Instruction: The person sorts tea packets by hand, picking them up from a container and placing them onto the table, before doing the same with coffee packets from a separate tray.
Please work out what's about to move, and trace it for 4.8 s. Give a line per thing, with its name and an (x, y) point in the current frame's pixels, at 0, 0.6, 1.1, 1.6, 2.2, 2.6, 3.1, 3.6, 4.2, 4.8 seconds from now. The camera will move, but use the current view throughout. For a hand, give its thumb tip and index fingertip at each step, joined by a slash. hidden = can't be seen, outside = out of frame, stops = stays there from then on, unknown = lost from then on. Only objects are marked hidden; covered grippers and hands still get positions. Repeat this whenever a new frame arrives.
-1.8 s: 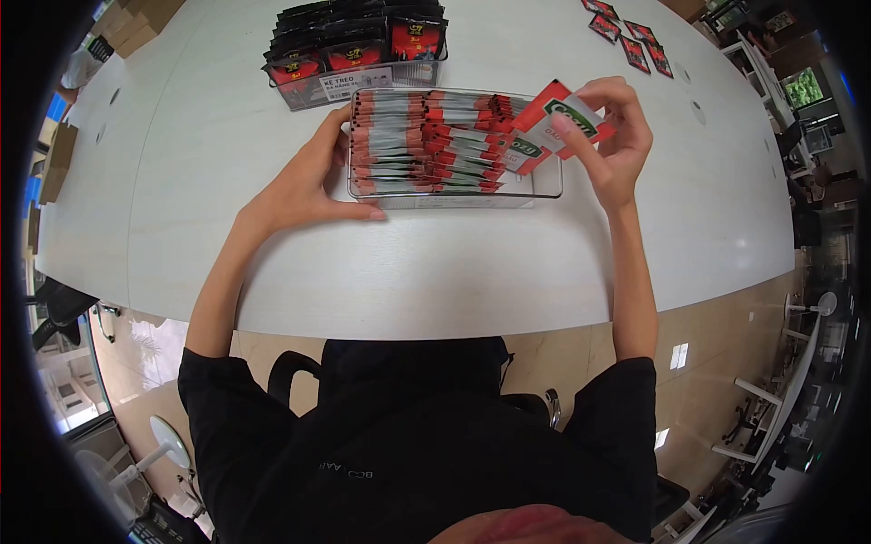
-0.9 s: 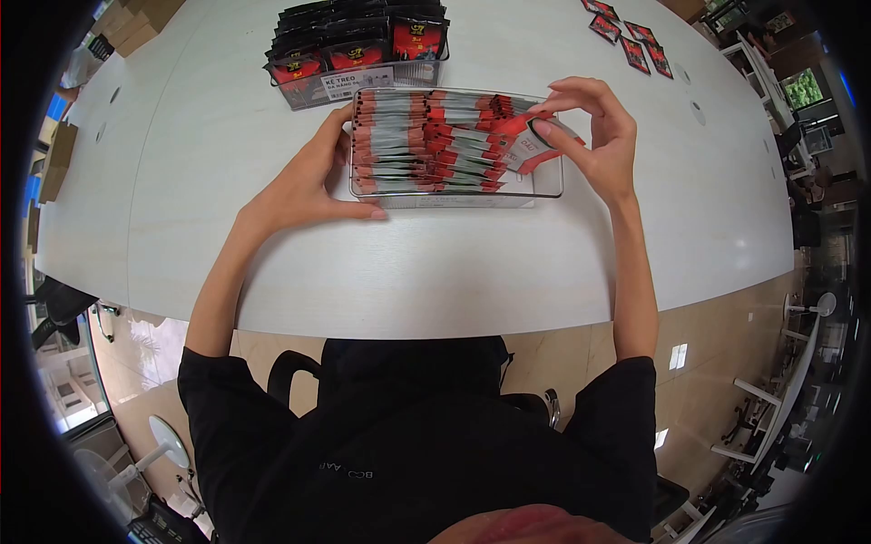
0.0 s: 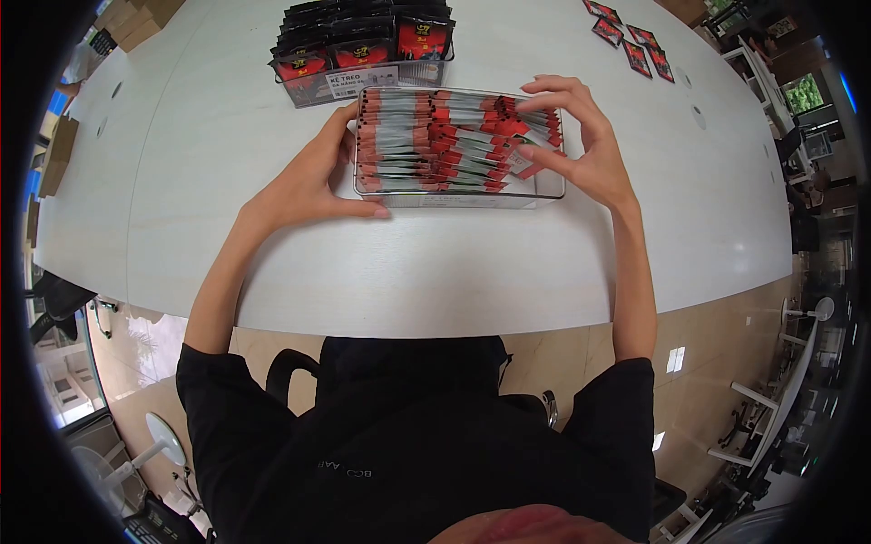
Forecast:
red and white Cozy tea packet: (524, 136) (521, 137) (512, 134) (501, 120) (469, 139) (472, 139) (472, 142) (466, 146) (476, 145) (476, 145)
right hand: (529, 154)/(522, 111) (519, 141)/(508, 129) (518, 137)/(530, 132) (542, 120)/(547, 116) (498, 143)/(486, 129) (475, 162)/(484, 126) (441, 202)/(469, 133) (443, 213)/(459, 127) (517, 188)/(535, 114) (572, 128)/(601, 73)

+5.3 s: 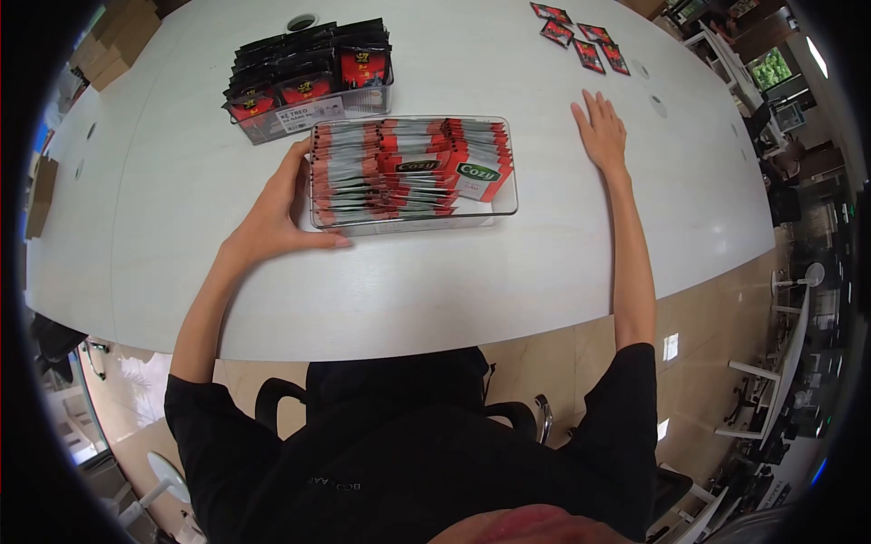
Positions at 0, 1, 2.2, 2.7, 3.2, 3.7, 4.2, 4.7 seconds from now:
clear bin of red tea packets: (412, 171) (414, 169) (540, 147) (614, 121) (634, 115) (643, 110) stops
clear tray of black coffee packets: (310, 80) (310, 80) (310, 80) (314, 77) (321, 76) (370, 99) (388, 106) (402, 122)
black and red coffee packet: (588, 56) (588, 56) (588, 56) (588, 56) (588, 56) (588, 56) (587, 56) (517, 81)
left hand: (345, 244)/(322, 136) (348, 243)/(328, 137) (348, 187)/(297, 107) (260, 106)/(236, 85) (293, 121)/(263, 72) (350, 149)/(293, 88) (353, 168)/(311, 84) (348, 186)/(323, 90)
right hand: (571, 109)/(585, 93) (570, 80)/(594, 65) (578, 209)/(596, 107) (665, 162)/(679, 128) (551, 116)/(569, 91) (557, 78)/(576, 62) (552, 72)/(572, 65) (516, 117)/(517, 102)

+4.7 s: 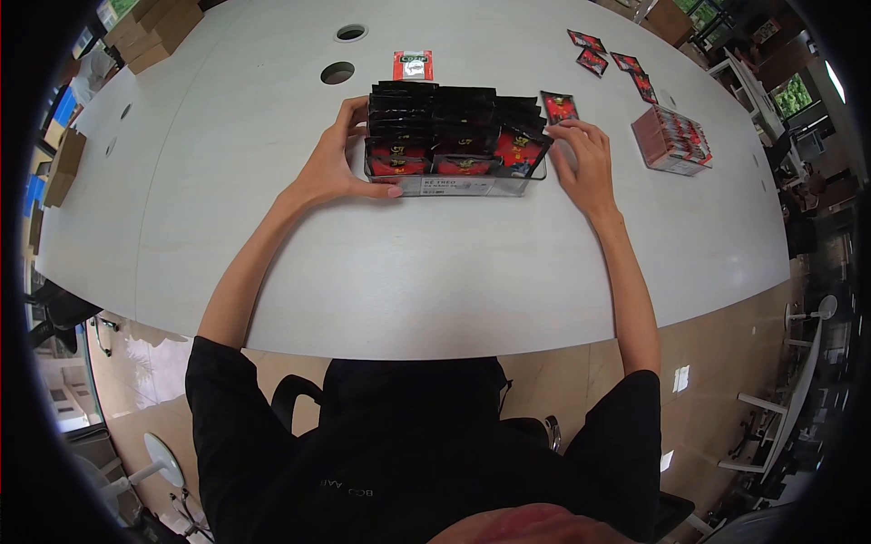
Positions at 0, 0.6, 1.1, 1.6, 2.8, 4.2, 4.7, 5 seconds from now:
clear bin of red tea packets: (672, 140) (672, 140) (672, 140) (672, 140) (672, 140) (658, 132) (642, 121) (642, 121)
clear tray of black coffee packets: (455, 139) (457, 202) stops
red and white Cozy tea packet: (412, 65) (413, 66) (397, 87) (383, 86) (687, 142) (688, 178) (676, 165) (648, 162)
black and red coffee packet: (559, 109) (507, 145) stops
left hand: (397, 194)/(377, 101) (404, 99)/(407, 68) (387, 112)/(380, 100) (365, 118)/(337, 97) (397, 156)/(401, 108) (399, 156)/(404, 120) stops
right hand: (555, 142)/(556, 128) (557, 130)/(552, 114) (563, 135)/(562, 117) (575, 124)/(557, 121) (701, 151)/(702, 150) (691, 185)/(694, 167) (699, 141)/(700, 131) (654, 130)/(658, 121)

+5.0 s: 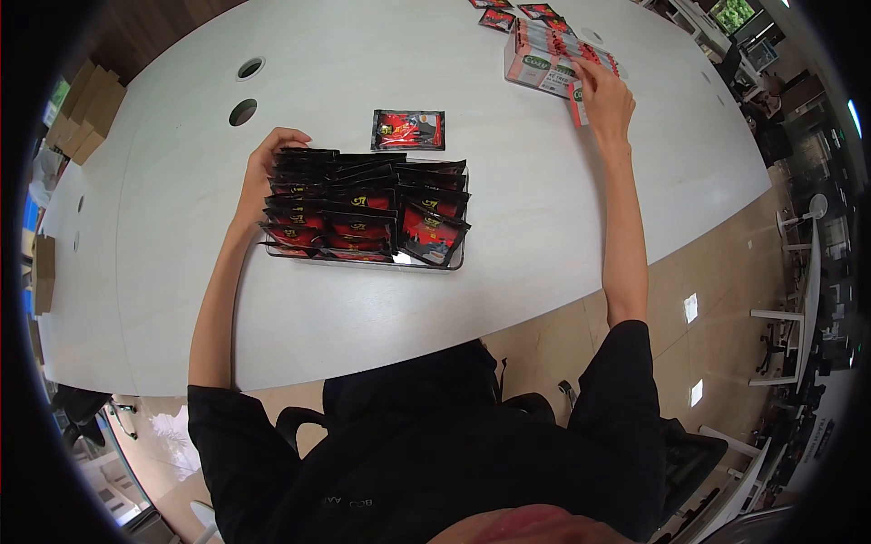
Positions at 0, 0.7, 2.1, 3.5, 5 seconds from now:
clear tray of black coffee packets: (366, 208) (366, 208) (366, 208) (365, 208) (358, 162)
red and white Cozy tea packet: (580, 103) (619, 94) (607, 84) hidden hidden
black and red coffee packet: (408, 129) (408, 129) (408, 129) (443, 105) (446, 145)
left hand: (312, 172)/(309, 141) (312, 172)/(309, 144) (311, 174)/(309, 146) (312, 170)/(307, 142) (328, 233)/(285, 141)
right hand: (575, 69)/(577, 59) (633, 66)/(632, 64) (617, 80)/(618, 73) (446, 121)/(456, 89) (429, 151)/(448, 136)

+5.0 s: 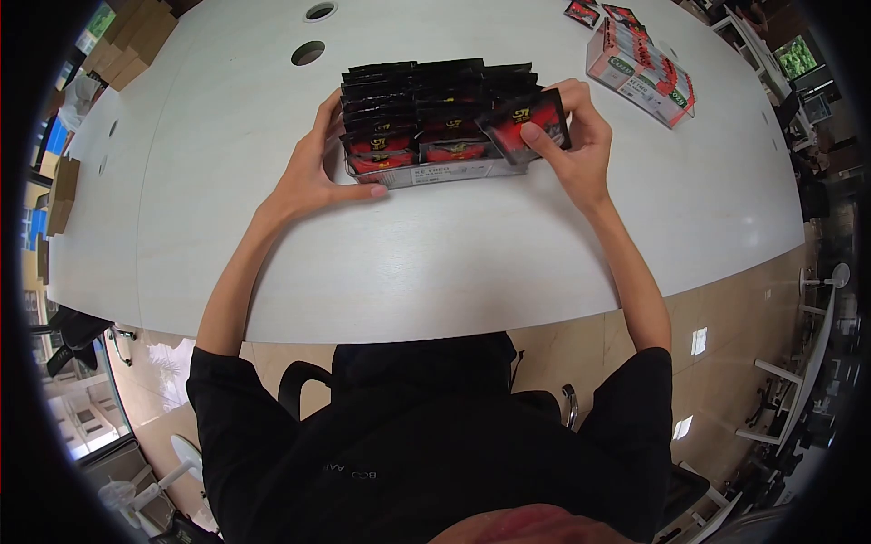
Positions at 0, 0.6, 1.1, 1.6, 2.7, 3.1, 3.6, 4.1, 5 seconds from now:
clear bin of red tea packets: (640, 73) (640, 73) (640, 73) (640, 73) (640, 73) (640, 73) (642, 71) (680, 90) (675, 94)
clear tray of black coffee packets: (438, 124) (447, 127) (446, 126) (447, 126) (444, 126) (412, 125) (414, 125) (416, 125) (423, 126)
black and red coffee packet: (525, 126) (553, 111) (558, 84) (526, 130) (515, 134) (483, 140) stops
left hand: (384, 192)/(352, 88) (387, 196)/(358, 89) (386, 198)/(359, 89) (386, 198)/(356, 90) (377, 196)/(354, 88) (345, 188)/(330, 88) unknown
right hand: (513, 129)/(535, 118) (547, 105)/(573, 103) (571, 94)/(591, 79) (540, 125)/(548, 113) (549, 124)/(537, 109) (659, 104)/(711, 118) (652, 111)/(675, 104) (679, 110)/(694, 110) (573, 39)/(589, 33)

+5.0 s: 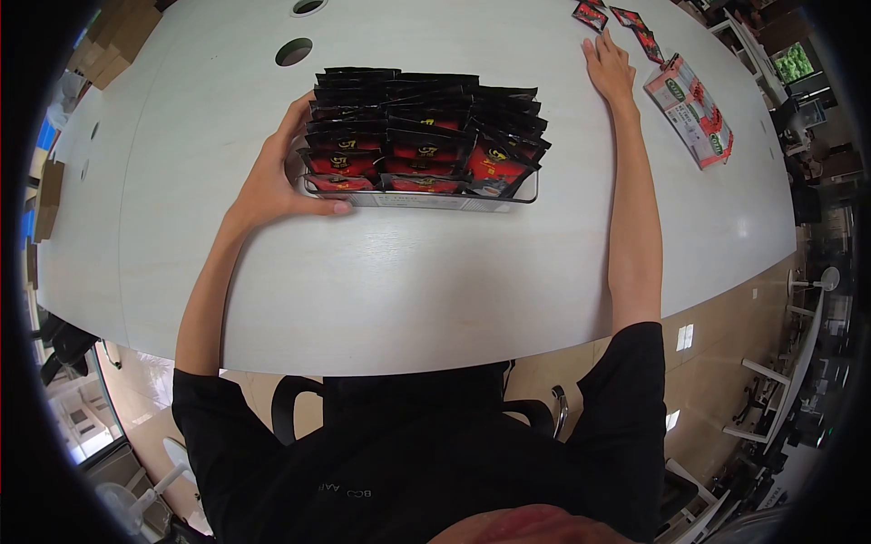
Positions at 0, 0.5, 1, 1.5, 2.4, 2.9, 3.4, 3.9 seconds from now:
black and red coffee packet: (589, 16) (590, 18) (573, 83) (554, 189) (494, 145) (493, 162) (499, 161) (497, 172)
right hand: (582, 42)/(597, 36) (581, 41)/(591, 34) (583, 101)/(588, 89) (559, 204)/(556, 132) (496, 138)/(487, 93) (519, 162)/(535, 161) (530, 146)/(536, 142) (554, 119)/(547, 96)

